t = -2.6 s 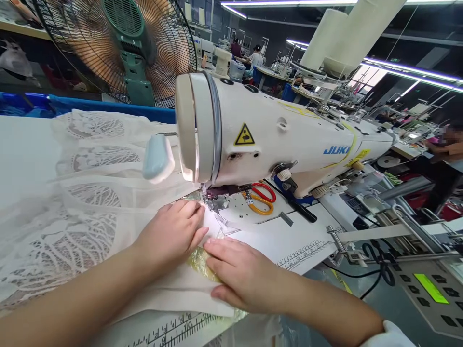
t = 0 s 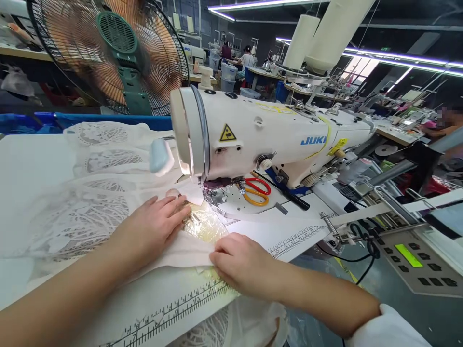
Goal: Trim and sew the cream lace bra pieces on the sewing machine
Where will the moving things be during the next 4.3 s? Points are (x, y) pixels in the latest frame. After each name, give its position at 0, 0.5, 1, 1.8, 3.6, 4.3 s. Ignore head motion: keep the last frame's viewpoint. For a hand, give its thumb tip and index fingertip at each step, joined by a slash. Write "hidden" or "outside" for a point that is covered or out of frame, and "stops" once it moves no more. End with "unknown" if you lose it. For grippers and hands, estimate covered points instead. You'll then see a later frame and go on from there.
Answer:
cream lace bra piece: (105, 227) (93, 258) (108, 251) (107, 237) (104, 224) (95, 223)
right hand: (220, 267)/(217, 267) (236, 244)/(227, 248) (210, 230)/(209, 234) (195, 252)/(197, 229) (201, 241)/(205, 213) (218, 228)/(217, 215)

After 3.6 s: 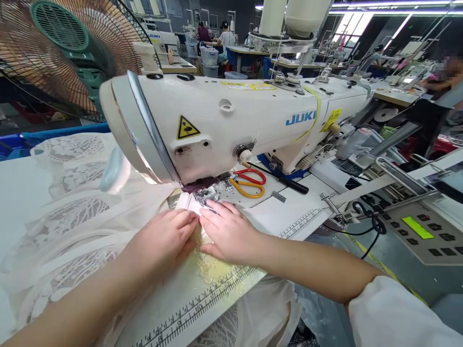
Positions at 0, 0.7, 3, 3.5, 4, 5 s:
cream lace bra piece: (94, 246) (82, 249) (95, 200) stops
cream lace bra piece: hidden hidden hidden (87, 326) (83, 292) (82, 270)
left hand: (196, 234)/(200, 228) (180, 225)/(198, 219) unknown
right hand: (196, 248)/(198, 217) (211, 233)/(209, 218) unknown

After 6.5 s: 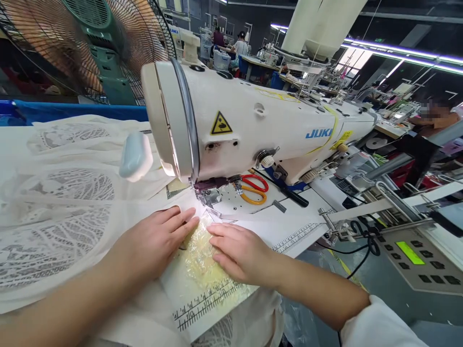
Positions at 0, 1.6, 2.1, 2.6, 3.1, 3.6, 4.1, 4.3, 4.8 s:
cream lace bra piece: (83, 236) outside (94, 262) (85, 255) (69, 252) (75, 246) (74, 242) (74, 241) (78, 229)
right hand: (214, 257)/(207, 248) (238, 255)/(237, 264) (199, 248)/(200, 242) (180, 270)/(177, 240) (201, 298)/(195, 253) (202, 291)/(197, 247) (200, 285)/(196, 242) (200, 283)/(197, 240) (195, 272)/(195, 231)

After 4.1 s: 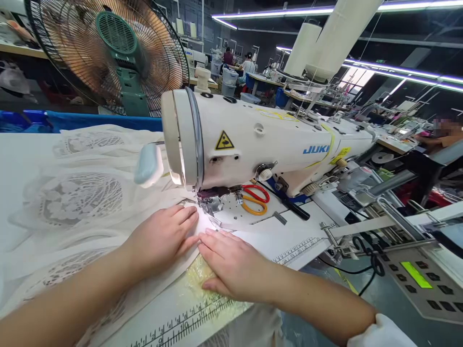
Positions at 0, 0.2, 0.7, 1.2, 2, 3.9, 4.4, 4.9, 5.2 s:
cream lace bra piece: (87, 241) (86, 240) (88, 230) (84, 227) (81, 218) (97, 170) stops
cream lace bra piece: hidden hidden hidden hidden hidden (75, 318) (64, 278) (66, 266) (74, 254)
left hand: (199, 234)/(197, 220) (200, 233)/(197, 220) (195, 226)/(197, 213) (185, 242)/(204, 236) (182, 211)/(196, 207) (8, 284)/(31, 258) (152, 250)/(172, 236) (192, 243)/(192, 233) (194, 236)/(192, 227)
right hand: (198, 294)/(197, 249) (198, 292)/(198, 247) (193, 280)/(196, 238) (197, 273)/(202, 235) (193, 303)/(198, 260) (203, 256)/(208, 259) (197, 225)/(199, 229) (218, 289)/(209, 274) (215, 290)/(206, 273)

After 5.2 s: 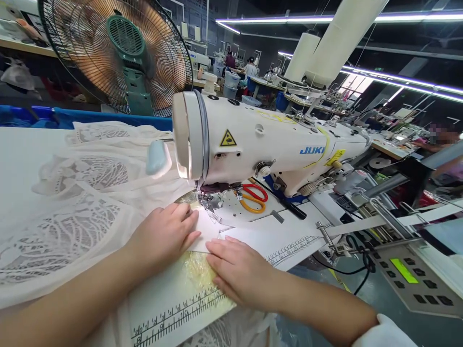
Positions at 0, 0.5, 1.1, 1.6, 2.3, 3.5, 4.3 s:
cream lace bra piece: (83, 241) (86, 240) (87, 236) (88, 231) (95, 236) (98, 238) (88, 254)
left hand: (194, 230)/(192, 222) (199, 220)/(196, 214) (198, 218)/(197, 211) (190, 222)/(195, 221) (179, 237)/(199, 231) (178, 223)/(199, 224) (171, 226)/(199, 225)
right hand: (214, 280)/(206, 265) (211, 271)/(205, 254) (210, 273)/(203, 255) (197, 268)/(196, 242) (222, 238)/(214, 239) (221, 240)/(214, 243) (220, 243)/(212, 246)

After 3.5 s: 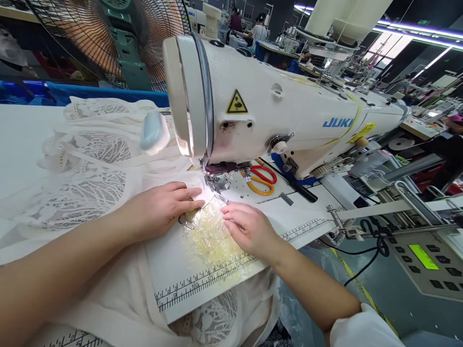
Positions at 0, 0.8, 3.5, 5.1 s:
cream lace bra piece: (101, 217) (96, 232) (118, 238) (86, 222)
right hand: (227, 220)/(220, 224) (226, 224)/(218, 226) (217, 222)/(211, 222) (217, 239)/(211, 226)

